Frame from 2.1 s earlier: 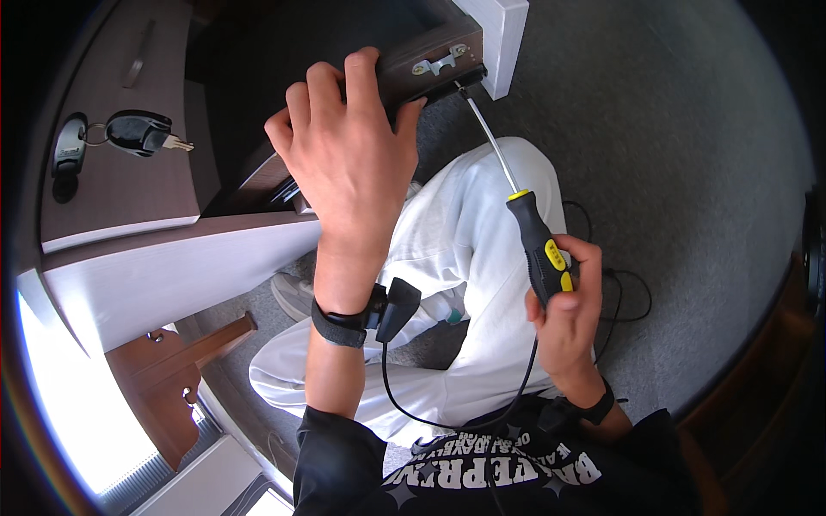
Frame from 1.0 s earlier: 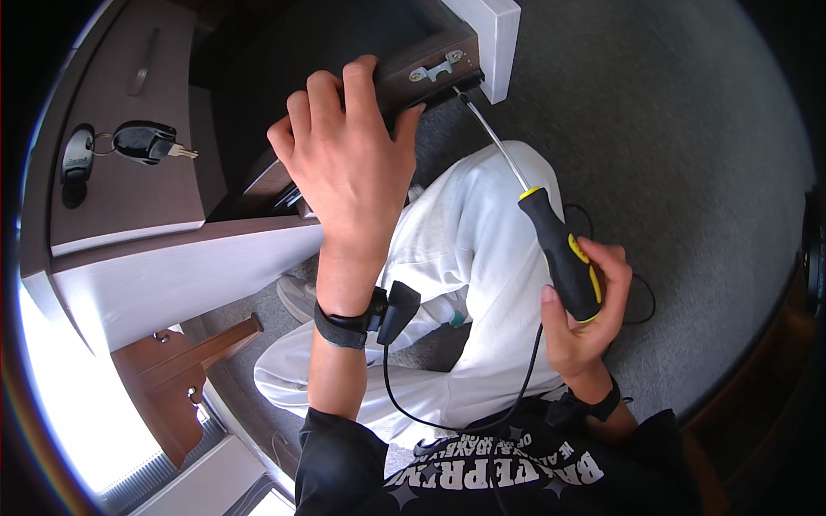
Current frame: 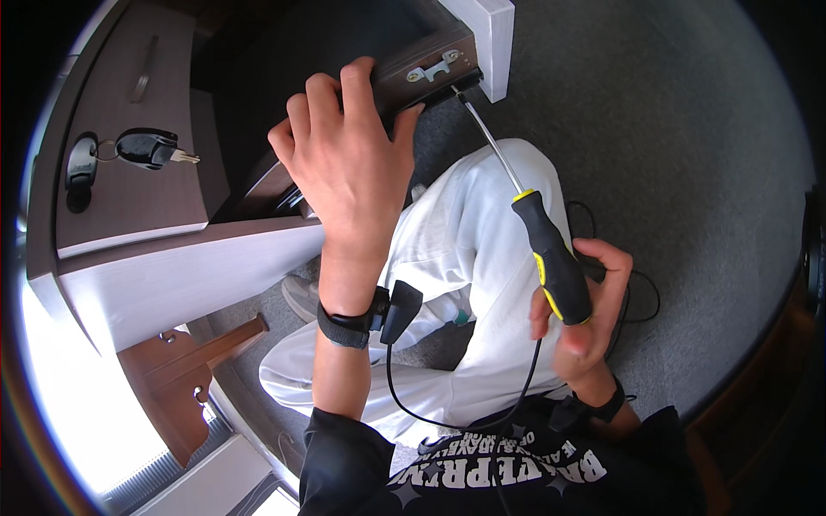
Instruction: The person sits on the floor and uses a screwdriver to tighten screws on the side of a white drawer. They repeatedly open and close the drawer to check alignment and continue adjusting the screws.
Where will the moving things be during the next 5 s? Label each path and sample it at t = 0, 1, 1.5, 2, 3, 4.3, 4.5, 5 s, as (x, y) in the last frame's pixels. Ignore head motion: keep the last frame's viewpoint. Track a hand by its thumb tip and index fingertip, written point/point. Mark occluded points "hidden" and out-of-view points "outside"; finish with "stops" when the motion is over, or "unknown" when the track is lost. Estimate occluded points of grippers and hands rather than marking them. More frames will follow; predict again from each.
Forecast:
black and yellow screwdriver: (528, 205) (528, 205) (549, 202) (583, 221) (543, 271) (553, 226) (541, 223) (538, 209)
small metal screw: (456, 89) (455, 91) (458, 93) (463, 115) (405, 201) (469, 101) (449, 108) (450, 94)
left hand: (404, 111)/(366, 67) (403, 112)/(363, 69) (403, 112)/(362, 70) (394, 132)/(343, 74) (397, 219)/(407, 207) (395, 107)/(363, 55) (395, 107)/(360, 54) (401, 103)/(360, 51)
right hand: (559, 343)/(575, 246) (540, 299)/(592, 273) (569, 289)/(609, 256) (626, 302)/(650, 257) (558, 328)/(581, 279) (555, 290)/(566, 236) (550, 284)/(558, 231) (549, 272)/(557, 219)

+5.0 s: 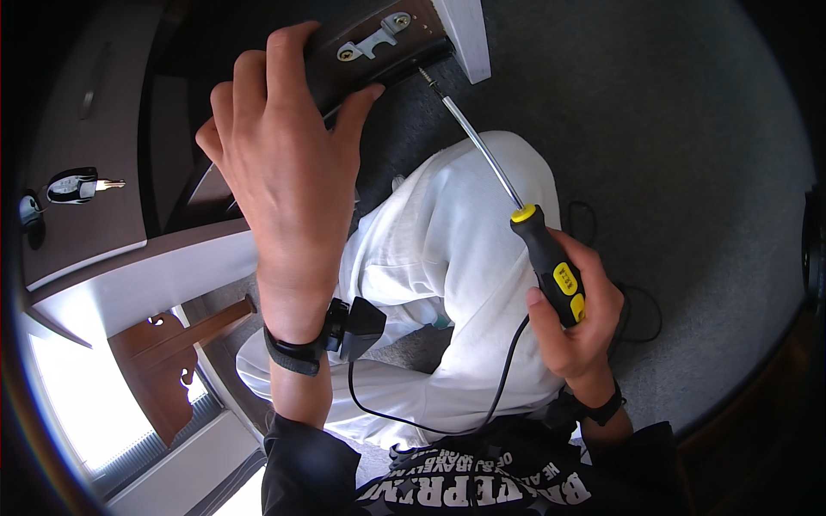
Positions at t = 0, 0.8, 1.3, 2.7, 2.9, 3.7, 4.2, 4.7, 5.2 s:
black and yellow screwdriver: (527, 219) (524, 214) (526, 211) (520, 217) (521, 216) (561, 246) (642, 209) (550, 172) (526, 153)
small metal screw: (425, 75) (424, 70) (429, 66) (440, 61) (441, 61) hidden hidden hidden (473, 130)
left hand: (362, 88)/(306, 32) (362, 87)/(306, 43) (369, 82)/(312, 37) (381, 80)/(324, 30) (384, 81)/(337, 28) (373, 92)/(324, 24) (407, 171)/(418, 164) (381, 256)/(383, 205) (343, 293)/(351, 252)
right hand: (531, 297)/(549, 233) (530, 293)/(546, 229) (529, 288)/(547, 226) (537, 294)/(529, 237) (566, 269)/(543, 216) (557, 330)/(591, 284) (664, 253)/(665, 234) (569, 178)/(559, 167) (555, 162)/(545, 155)

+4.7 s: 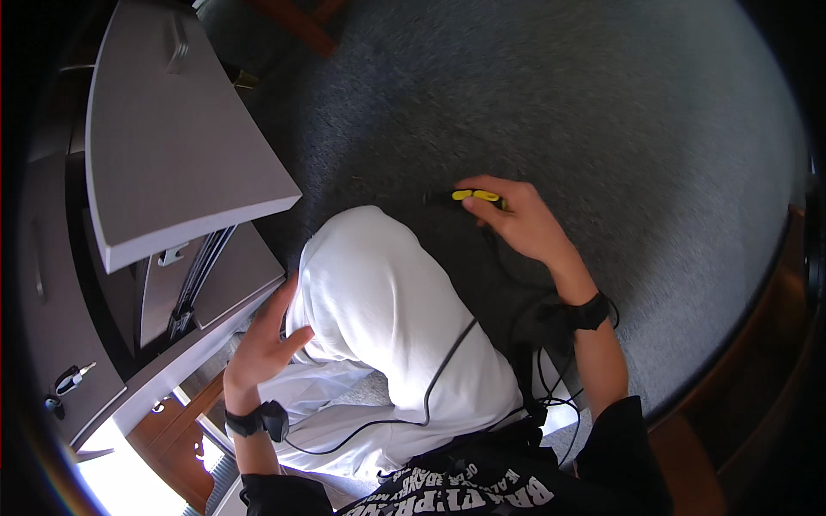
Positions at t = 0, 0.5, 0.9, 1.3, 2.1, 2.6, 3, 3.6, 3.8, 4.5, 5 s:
black and yellow screwdriver: (445, 197) (419, 182) (417, 184) (447, 179) (510, 305) (406, 413) (393, 419) (390, 394) (410, 395) (383, 408) (402, 395)
small metal screw: hidden (359, 178) (359, 179) (369, 165) (293, 301) (258, 433) (255, 410) (267, 396) (270, 392) (281, 379) (267, 391)
left hand: (306, 326)/(297, 278) (288, 363)/(284, 325) (237, 406)/(231, 396) (236, 399)/(239, 398) (249, 443)/(236, 420) (267, 439)/(258, 427) (235, 428)/(235, 419) (266, 426)/(267, 416) (250, 417)/(250, 403) (254, 401)/(261, 388) (269, 398)/(273, 386)
right hand: (465, 199)/(456, 187) (451, 182)/(442, 176) (449, 182)/(443, 174) (492, 184)/(477, 174) (616, 363)/(561, 286) (444, 476)/(430, 397) (419, 479)/(415, 407) (429, 452)/(423, 390) (448, 456)/(439, 386) (424, 471)/(418, 408) (430, 446)/(428, 383)

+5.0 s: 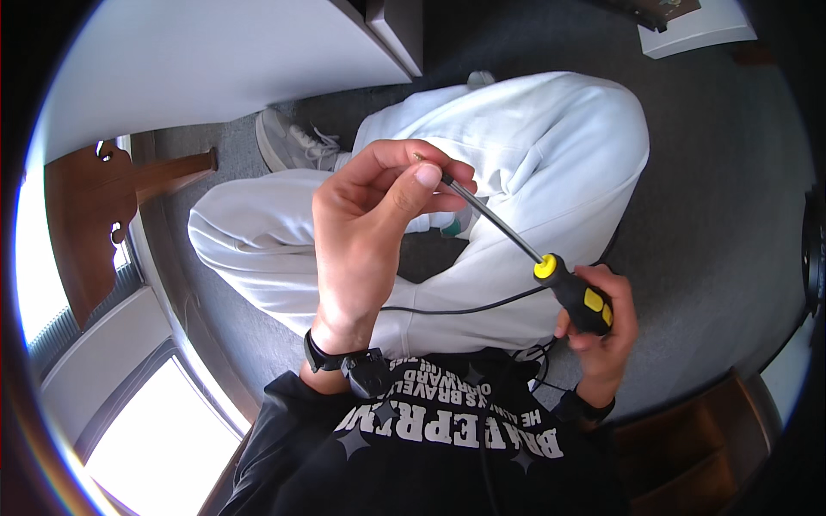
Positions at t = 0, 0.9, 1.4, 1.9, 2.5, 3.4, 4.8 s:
black and yellow screwdriver: (547, 267) (605, 217) (615, 179) (622, 181) (620, 174) (617, 173) (625, 172)
small metal screw: (422, 159) (615, 61) (615, 25) (621, 23) (616, 20) (616, 22) (629, 32)
left hand: (431, 168)/(442, 158) (587, 7)/outside outside outside outside outside (585, 5)/outside
right hand: (561, 333)/(578, 268) (581, 280)/(585, 253) (597, 244)/(599, 219) (606, 247)/(609, 221) (604, 241)/(608, 216) (602, 239)/(600, 215) (624, 238)/(628, 203)

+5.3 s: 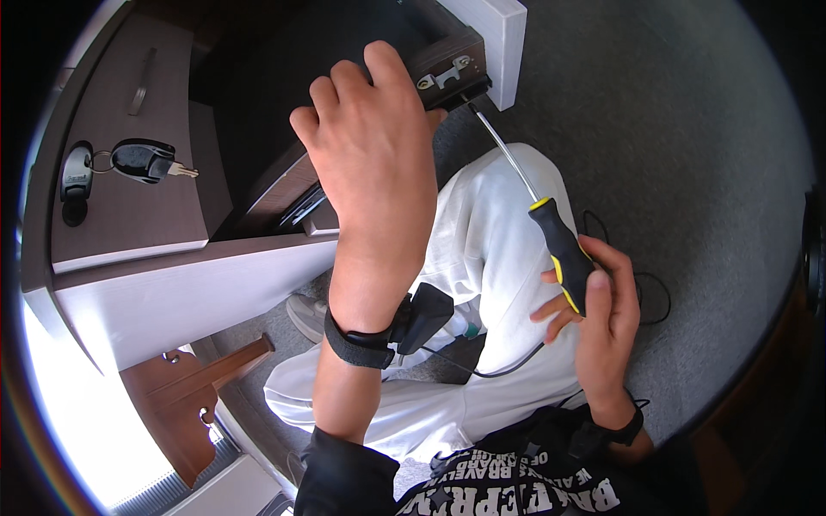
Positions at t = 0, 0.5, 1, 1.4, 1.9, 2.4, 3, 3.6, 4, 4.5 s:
left hand: (420, 112)/(381, 84) (421, 109)/(383, 84) (423, 106)/(384, 81) (423, 107)/(381, 83) (420, 118)/(381, 93) (415, 119)/(377, 91) (416, 124)/(378, 95) (409, 124)/(369, 92) stops
right hand: (584, 275)/(580, 243) (598, 270)/(572, 248) (571, 283)/(575, 248) (545, 305)/(579, 248) (571, 286)/(606, 238) (576, 275)/(595, 235) (599, 269)/(590, 239) (559, 281)/(567, 251) (552, 279)/(576, 244) (546, 286)/(582, 239)

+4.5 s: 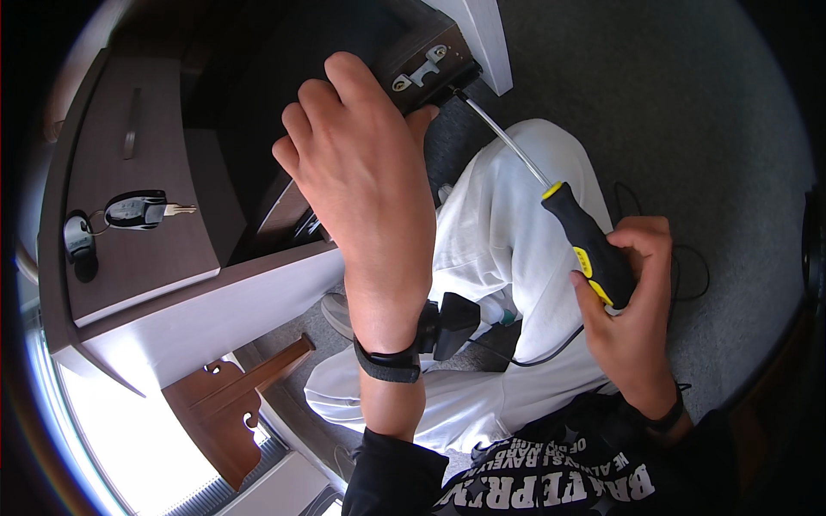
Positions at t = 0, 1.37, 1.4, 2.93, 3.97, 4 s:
black and yellow screwdriver: (556, 196) (567, 182) (567, 181) (571, 181) (568, 186) (565, 188)
small metal screw: (454, 89) (467, 78) (468, 78) (478, 77) (469, 88) (468, 88)
left hand: (412, 117)/(358, 90) (424, 99)/(370, 78) (424, 99)/(370, 77) (430, 96)/(378, 73) (422, 107)/(369, 85) (422, 108)/(369, 86)
right hand: (577, 273)/(612, 223) (601, 267)/(614, 222) (603, 265)/(613, 219) (597, 254)/(618, 204) (613, 233)/(593, 234) (608, 241)/(587, 243)

